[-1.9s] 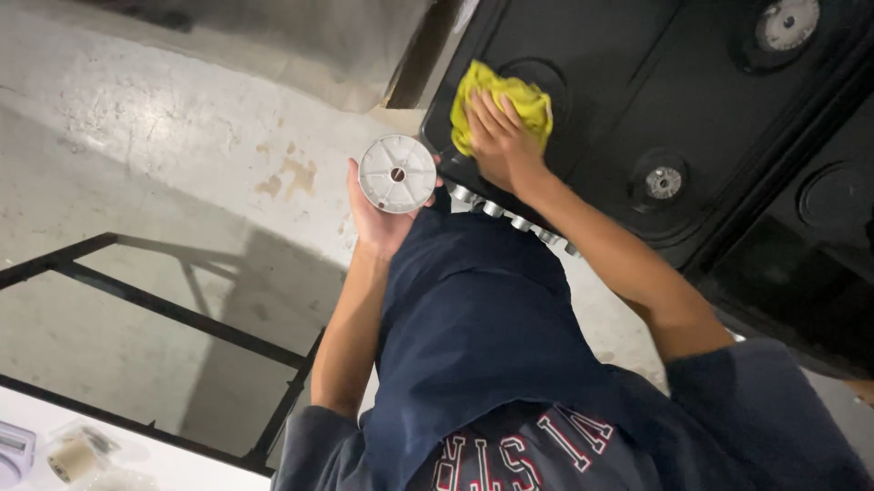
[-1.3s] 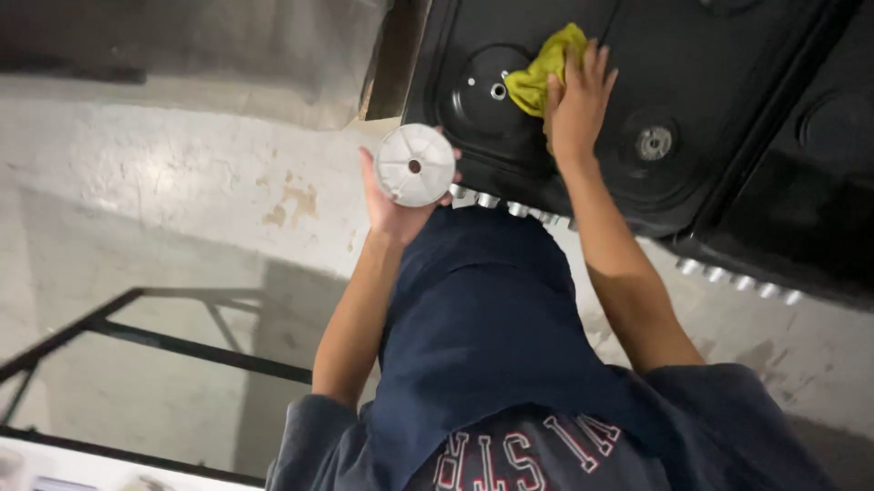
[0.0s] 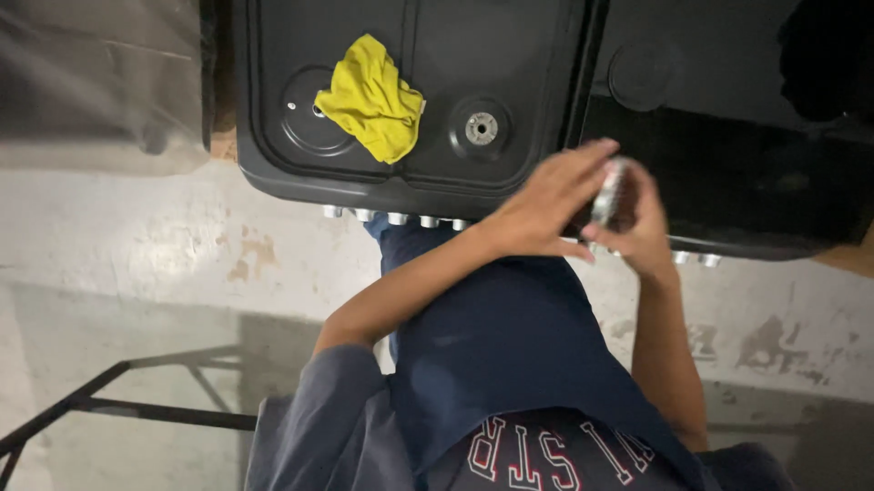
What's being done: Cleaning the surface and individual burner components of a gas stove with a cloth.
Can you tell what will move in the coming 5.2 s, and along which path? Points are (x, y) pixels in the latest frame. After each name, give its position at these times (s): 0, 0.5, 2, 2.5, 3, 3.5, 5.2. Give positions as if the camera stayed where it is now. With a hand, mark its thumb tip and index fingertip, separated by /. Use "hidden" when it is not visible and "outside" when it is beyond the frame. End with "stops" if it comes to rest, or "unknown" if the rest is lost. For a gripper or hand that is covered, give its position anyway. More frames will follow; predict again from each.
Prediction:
yellow cleaning cloth: (371, 101) (364, 112) (284, 91) (222, 102) (253, 47) (241, 127) hidden
large round silver burner head: (610, 195) (667, 157) (590, 133) stops
left hand: (587, 253)/(602, 162) (398, 147)/(357, 104) (228, 122)/(225, 109) (230, 124)/(232, 110) (232, 124)/(237, 113) (230, 124)/(237, 113) (259, 179)/(285, 167)
right hand: (588, 232)/(619, 159) (635, 181)/(703, 140) (381, 136)/(385, 114) (286, 157)/(280, 123) (306, 101)/(305, 86) (308, 169)/(299, 155) unknown

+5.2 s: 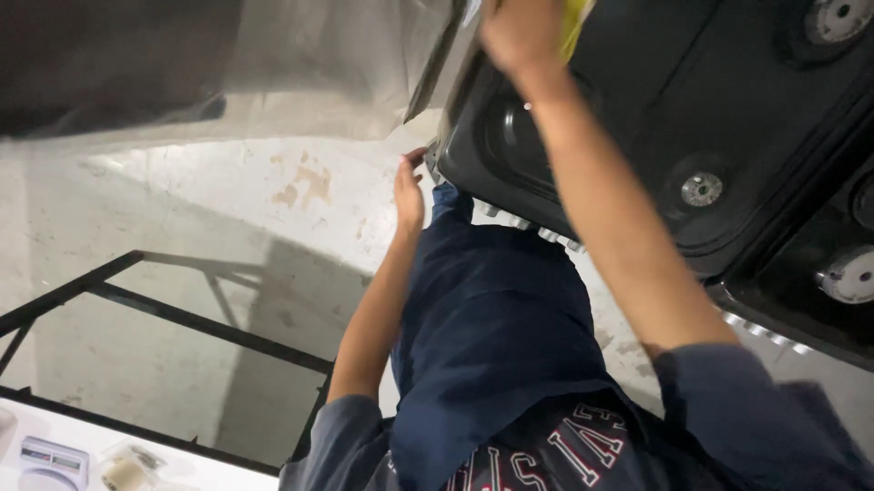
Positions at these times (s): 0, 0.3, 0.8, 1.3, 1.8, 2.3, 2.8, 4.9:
yellow cleaning cloth: hidden (479, 141) (513, 188) (487, 170) (639, 238) (606, 219) (586, 149) hidden
small round silver burner head: (701, 190) (701, 190) (701, 190) (701, 190) (701, 190) (701, 190) (701, 190) (730, 132)
left hand: (400, 157)/(422, 148) (375, 152)/(405, 146) (374, 182)/(400, 177) (381, 182)/(397, 180) (408, 143)/(379, 133) (406, 121)/(372, 112) (402, 114)/(369, 115) (655, 116)/(657, 102)

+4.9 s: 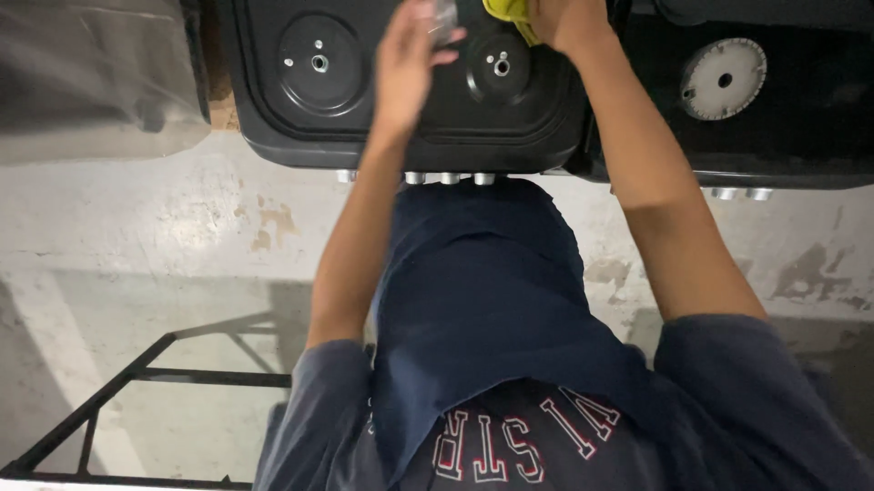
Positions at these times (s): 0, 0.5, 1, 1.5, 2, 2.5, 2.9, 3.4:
yellow cleaning cloth: hidden (476, 104) (551, 108) (540, 103) (515, 105) (554, 110) (558, 38) (520, 124)
small round silver burner head: (440, 19) (342, 149) (325, 141) (327, 145) (333, 138) (335, 132) (341, 132) (342, 133)
left hand: (432, 26)/(439, 8) (315, 142)/(349, 126) (294, 142)/(330, 126) (297, 140)/(334, 127) (299, 137)/(337, 126) (298, 132)/(335, 120) (305, 131)/(343, 125) (308, 131)/(346, 125)

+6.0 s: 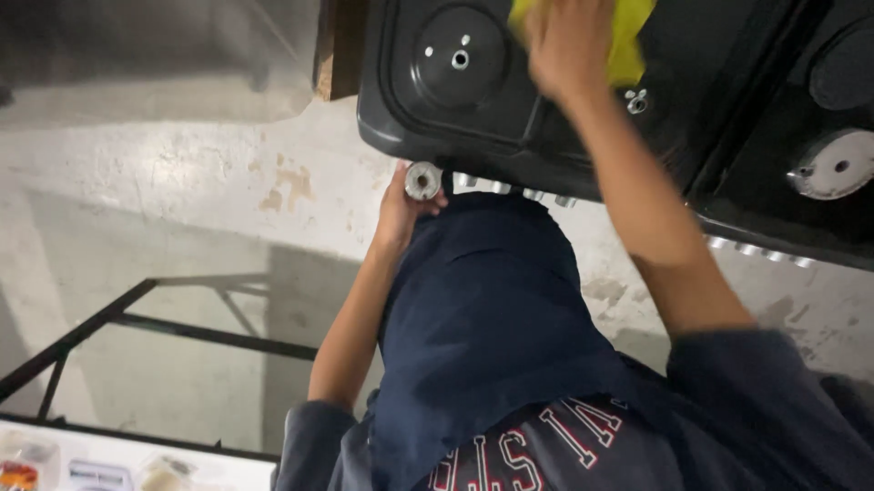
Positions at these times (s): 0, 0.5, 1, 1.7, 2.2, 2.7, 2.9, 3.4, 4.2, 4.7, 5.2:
yellow cleaning cloth: hidden (602, 17) (617, 93) (636, 191) (684, 205) (686, 188) (662, 171) (698, 215) (718, 232) (691, 239) (872, 304)
small round silver burner head: (422, 181) (392, 198) (389, 180) (574, 116) (586, 108) (646, 149) (651, 157) (665, 182) (640, 187) (662, 225) (697, 301)
left hand: (396, 163)/(434, 176) (362, 187)/(401, 191) (358, 169)/(401, 163) (567, 131)/(571, 94) (581, 129)/(604, 82) (632, 162)/(648, 120) (631, 188)/(644, 139) (646, 208)/(662, 140) (649, 232)/(670, 154) (664, 278)/(690, 193) (664, 355)/(735, 252)

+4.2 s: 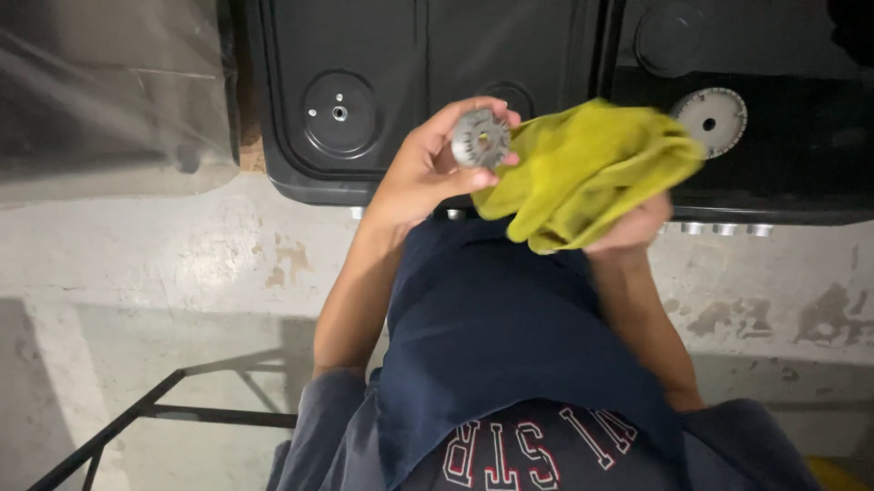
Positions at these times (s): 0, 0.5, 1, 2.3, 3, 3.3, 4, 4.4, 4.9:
yellow cleaning cloth: (590, 172) (553, 181) (692, 193) (635, 242) (631, 234) (609, 224) (494, 218) (449, 198) (446, 174)
small round silver burner head: (481, 139) (501, 167) (511, 218) (484, 265) (474, 244) (466, 241) (411, 191) (422, 191) (440, 180)
left hand: (498, 177)/(500, 106) (514, 214)/(520, 134) (492, 274)/(535, 167) (424, 291)/(536, 194) (402, 260)/(529, 161) (404, 262)/(523, 164) (373, 225)/(434, 142) (396, 219)/(449, 140) (432, 206)/(467, 136)
right hand: (639, 165)/(606, 129) (553, 223)/(551, 191) (672, 226)/(757, 190) (684, 218)/(716, 194) (674, 191)/(690, 162) (625, 230)/(661, 166) (500, 227)/(477, 201) (446, 228)/(411, 197) (450, 198)/(424, 185)

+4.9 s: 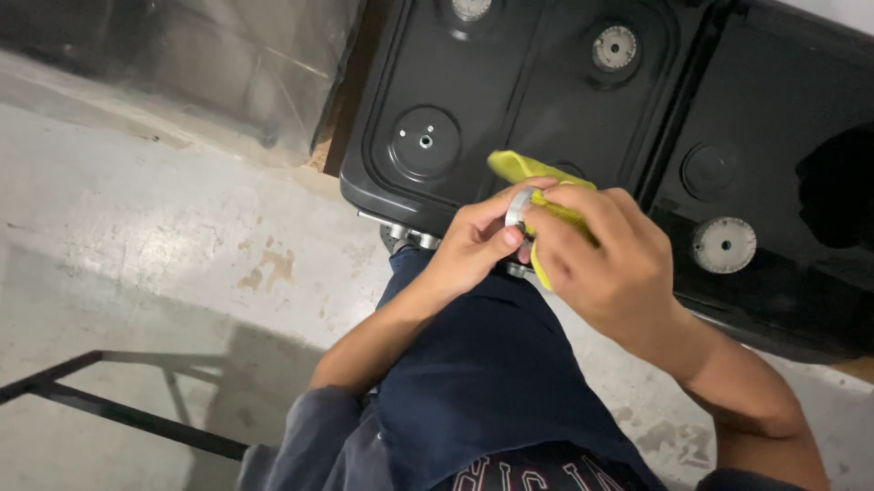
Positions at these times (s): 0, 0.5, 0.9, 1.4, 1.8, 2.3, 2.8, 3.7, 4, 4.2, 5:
yellow cleaning cloth: (550, 205) (627, 254) (579, 264) (578, 198) (572, 205) (578, 276) (648, 257) (559, 237) (606, 246) (584, 220) (550, 233)
small round silver burner head: (520, 211) (530, 223) (513, 207) (522, 205) (526, 209) (515, 209) (534, 234) (522, 214) (505, 210) (513, 212) (512, 192)
left hand: (517, 229)/(548, 185) (481, 209)/(563, 190) (475, 209)/(538, 171) (501, 221)/(553, 176) (500, 223)/(555, 172) (472, 198)/(549, 182) (485, 212)/(575, 198) (504, 226)/(540, 184) (467, 209)/(529, 176) (481, 211)/(539, 176) (489, 196)/(531, 164)
right hand: (540, 226)/(534, 207) (611, 259)/(658, 250) (567, 269)/(562, 253) (537, 239)/(537, 209) (556, 227)/(554, 202) (608, 264)/(612, 250) (681, 242)/(696, 230) (548, 237)/(553, 212) (607, 242)/(618, 227) (589, 237)/(601, 223) (525, 220)/(524, 209)

